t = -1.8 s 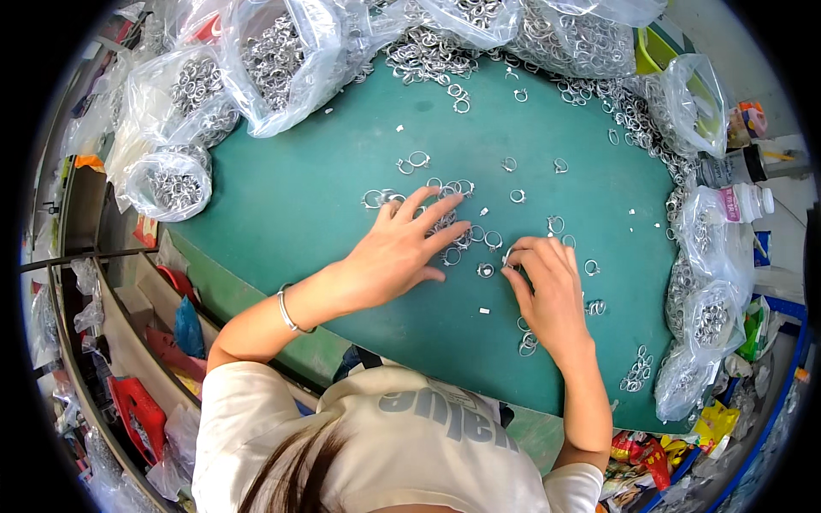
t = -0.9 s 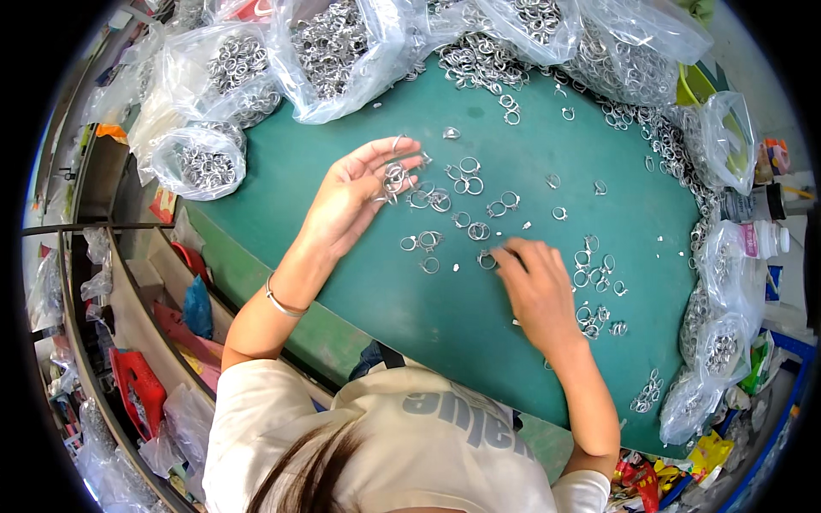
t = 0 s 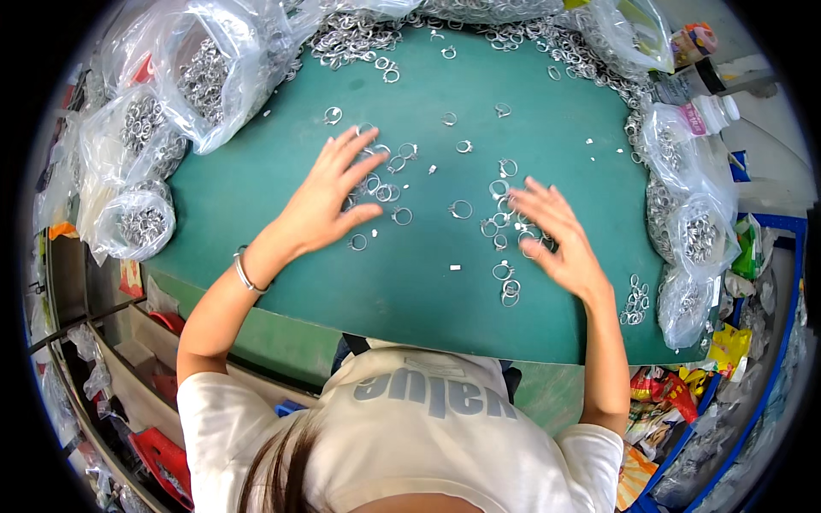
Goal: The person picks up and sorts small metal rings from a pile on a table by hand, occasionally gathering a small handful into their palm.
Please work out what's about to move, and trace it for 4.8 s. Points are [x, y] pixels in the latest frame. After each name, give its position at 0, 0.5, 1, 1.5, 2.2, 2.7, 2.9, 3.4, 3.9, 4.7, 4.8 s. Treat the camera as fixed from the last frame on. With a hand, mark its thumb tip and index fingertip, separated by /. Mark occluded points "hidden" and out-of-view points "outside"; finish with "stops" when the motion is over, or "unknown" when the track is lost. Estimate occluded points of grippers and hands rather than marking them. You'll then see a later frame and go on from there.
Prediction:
bunch of silver metal rings: [372, 183] [369, 205] [369, 205] [369, 205] [369, 205] [369, 205] [369, 205] [387, 212] [382, 222] [370, 213] [370, 215]
handful of silver metal rings: [516, 223] [529, 243] [533, 246] [533, 246] [533, 246] [512, 240] [504, 242] [503, 247] [489, 243] [542, 252] [542, 268]
small cluster of silver rings: [508, 285] [508, 285] [503, 291] [508, 295] [515, 295] [190, 153] hidden hidden hidden hidden hidden
left hand: [384, 221]/[386, 156] [449, 227]/[475, 202] [473, 284]/[492, 266] [486, 299]/[502, 284] [494, 306]/[504, 295] [197, 147]/[190, 134] [137, 133]/[131, 128] [419, 198]/[432, 142] [385, 261]/[403, 215] [379, 224]/[375, 212] [381, 243]/[380, 223]
right hand: [517, 253]/[514, 205] [531, 278]/[536, 260] [504, 288]/[511, 282] [511, 303]/[520, 295] [555, 269]/[577, 235] [511, 264]/[534, 215] [498, 268]/[521, 213] [460, 181]/[456, 132] [485, 276]/[477, 221] [544, 243]/[550, 238] [536, 264]/[546, 251]

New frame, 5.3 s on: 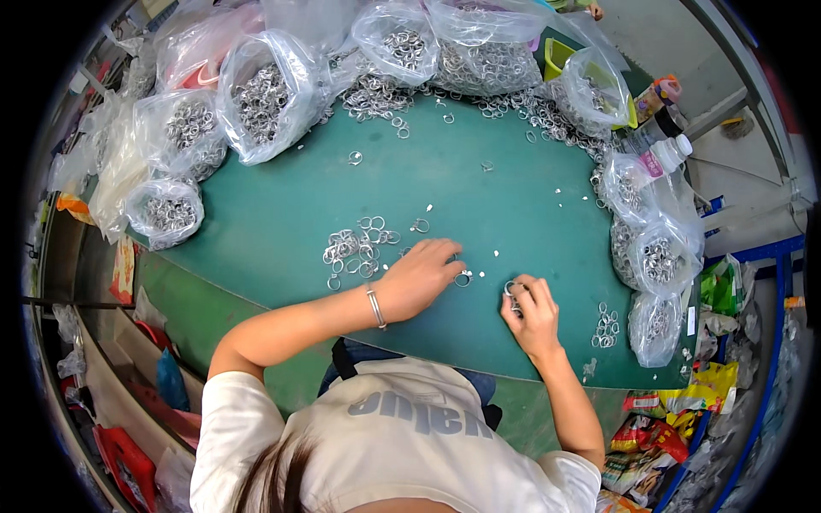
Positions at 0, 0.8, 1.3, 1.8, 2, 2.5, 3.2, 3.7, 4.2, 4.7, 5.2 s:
handful of silver metal rings: [514, 298] [475, 330] [464, 346] [440, 339] [431, 337] [426, 338] [421, 335] [435, 317] [402, 310] [357, 326] [357, 331]
left hand: [450, 288]/[467, 261] [482, 303]/[499, 314] [476, 314]/[493, 327] [442, 307]/[465, 314] [432, 304]/[456, 306] [428, 306]/[452, 315] [431, 316]/[448, 312] [432, 287]/[453, 289] [393, 275]/[421, 290] [357, 300]/[371, 292] [352, 307]/[369, 292]
right hand: [507, 296]/[513, 289] [511, 327]/[529, 304] [516, 320]/[517, 315] [473, 288]/[474, 278] [470, 290]/[472, 281] [470, 286]/[472, 277] [464, 269]/[462, 254] [490, 192]/[492, 181] [417, 295]/[409, 263] [419, 269]/[416, 235] [403, 232]/[396, 222]

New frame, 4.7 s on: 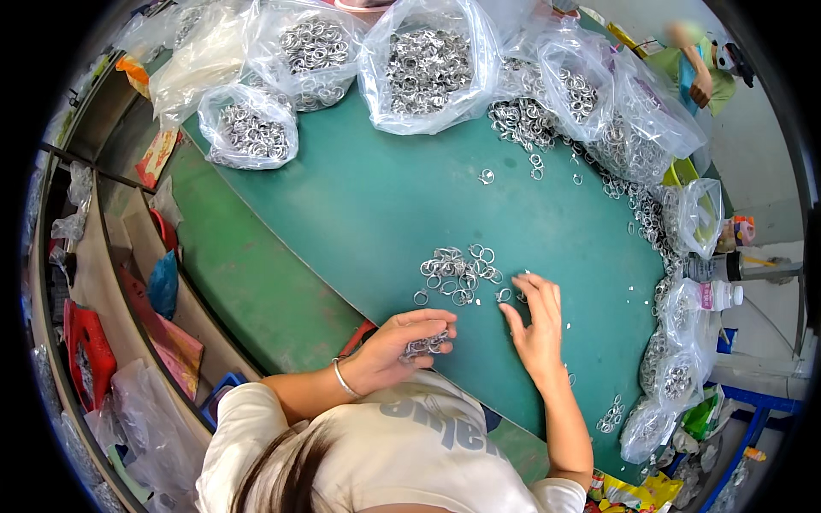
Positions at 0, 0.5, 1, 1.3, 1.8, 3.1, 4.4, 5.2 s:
handful of silver metal rings: [426, 344] [420, 347] [424, 341] [419, 335] [413, 304] [540, 339] [507, 293] [575, 308]
left hand: [441, 322]/[455, 318] [433, 326]/[448, 315] [437, 323]/[453, 315] [435, 316]/[449, 314] [407, 269]/[449, 277] [545, 311]/[573, 297] [523, 279]/[536, 275] [583, 280]/[595, 257]
right hand: [499, 309]/[513, 279] [501, 269]/[500, 257] [507, 270]/[504, 264] [461, 184]/[454, 171] [465, 199]/[454, 187] [561, 345]/[572, 332] [657, 338]/[654, 334] [609, 323]/[606, 295]

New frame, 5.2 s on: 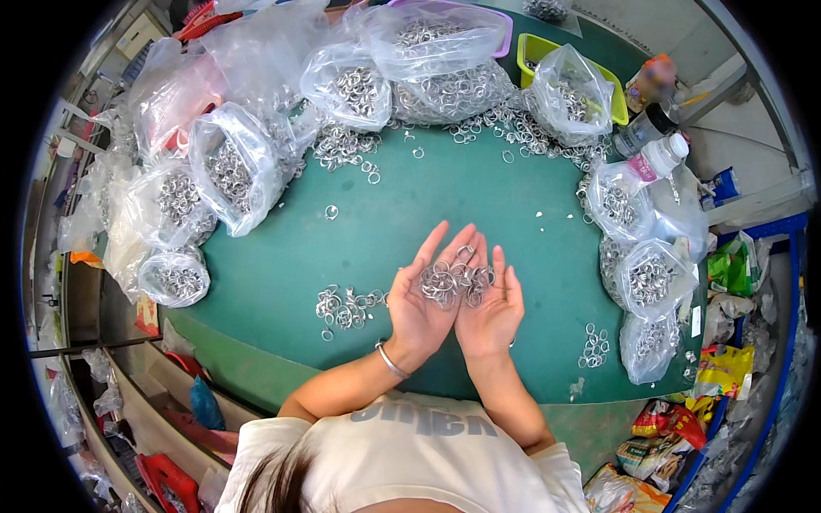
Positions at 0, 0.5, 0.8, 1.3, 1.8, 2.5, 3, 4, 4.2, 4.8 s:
handful of silver metal rings: [453, 280] [462, 284] [458, 281] [426, 277] [423, 289] [414, 291] [413, 295] [401, 309] [400, 315] [376, 304]
left hand: [422, 260]/[446, 223] [419, 253]/[453, 220] [415, 249]/[450, 216] [406, 247]/[432, 222] [414, 262]/[442, 247] [433, 293]/[442, 274] [434, 294]/[443, 278] [430, 306]/[429, 296] [428, 318]/[427, 309] [409, 302]/[415, 303]
right hand: [514, 268]/[493, 244] [521, 278]/[502, 249] [520, 274]/[505, 249] [474, 285]/[465, 276] [440, 293]/[436, 283] [456, 280]/[451, 274] [449, 285]/[447, 291] [445, 303]/[443, 307] [445, 311]/[446, 315] [460, 328]/[459, 333]

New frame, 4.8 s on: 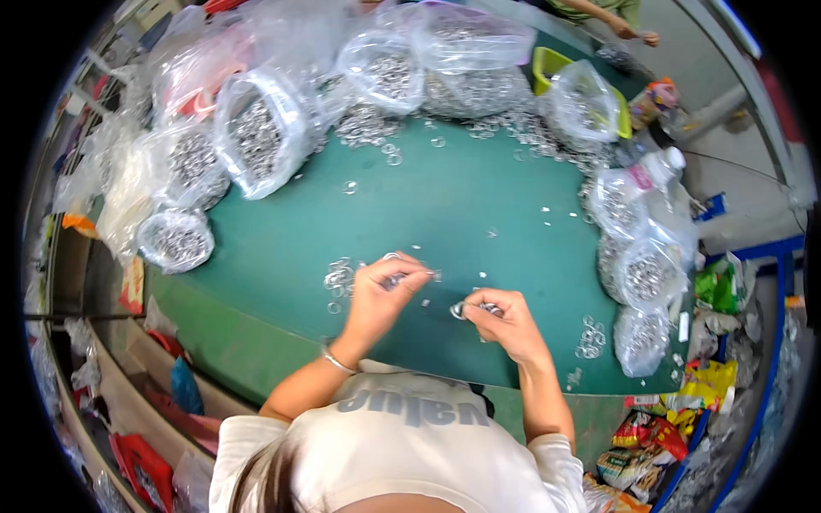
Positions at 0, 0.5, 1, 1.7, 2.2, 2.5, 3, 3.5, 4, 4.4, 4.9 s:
handful of silver metal rings: [393, 276] [411, 317] [381, 345] [407, 297] [389, 142] [437, 61] hidden hidden hidden hidden hidden
silver metal ring: [350, 187] [350, 187] [350, 187] [350, 187] [350, 187] [350, 187] [350, 187] [355, 189] [366, 163] hidden hidden
left hand: [426, 276]/[431, 278] [416, 297]/[408, 317] [391, 317]/[384, 340] [403, 273]/[424, 271] [381, 117]/[399, 115] [429, 38]/[447, 40] outside [361, 174]/[362, 158] [370, 170]/[368, 163] [361, 170]/[363, 166] [192, 150]/[194, 133]
right hand: [473, 305]/[471, 311] [576, 223]/[576, 224] [481, 243]/[481, 244] [395, 296]/[394, 275] [442, 258]/[440, 240] [436, 275]/[436, 259] [427, 279]/[426, 270] [437, 271]/[435, 258] [441, 270]/[438, 260] [439, 270]/[438, 263] [438, 277]/[437, 269]

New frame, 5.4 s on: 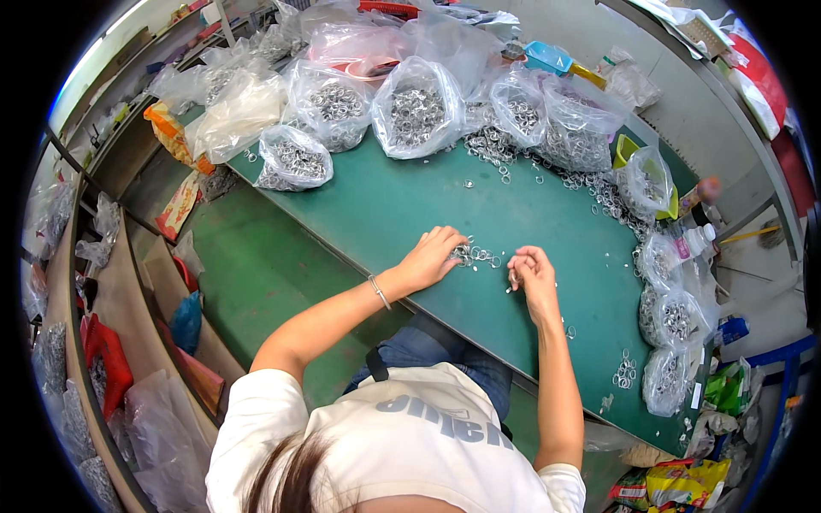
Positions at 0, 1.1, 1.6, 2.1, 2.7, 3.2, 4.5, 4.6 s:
bunch of silver metal rings: [467, 254] [428, 230] hidden hidden [449, 218] [440, 212] [435, 182] [433, 181]
small bunch of silver rings: hidden [477, 266] [525, 259] [476, 259] [512, 246] [514, 255] [480, 197] [474, 199]
left hand: [457, 262]/[466, 241] [442, 218]/[444, 214] [443, 266]/[444, 250] [431, 265]/[426, 254] [465, 232]/[462, 230] [457, 215]/[464, 214] [439, 172]/[445, 182] [439, 172]/[447, 180]
right hand: [512, 263]/[513, 256] [478, 266]/[494, 257] [529, 236]/[523, 247] [470, 264]/[482, 254] [514, 221]/[501, 231] [510, 235]/[506, 241] [472, 194]/[477, 192] [468, 197]/[475, 193]

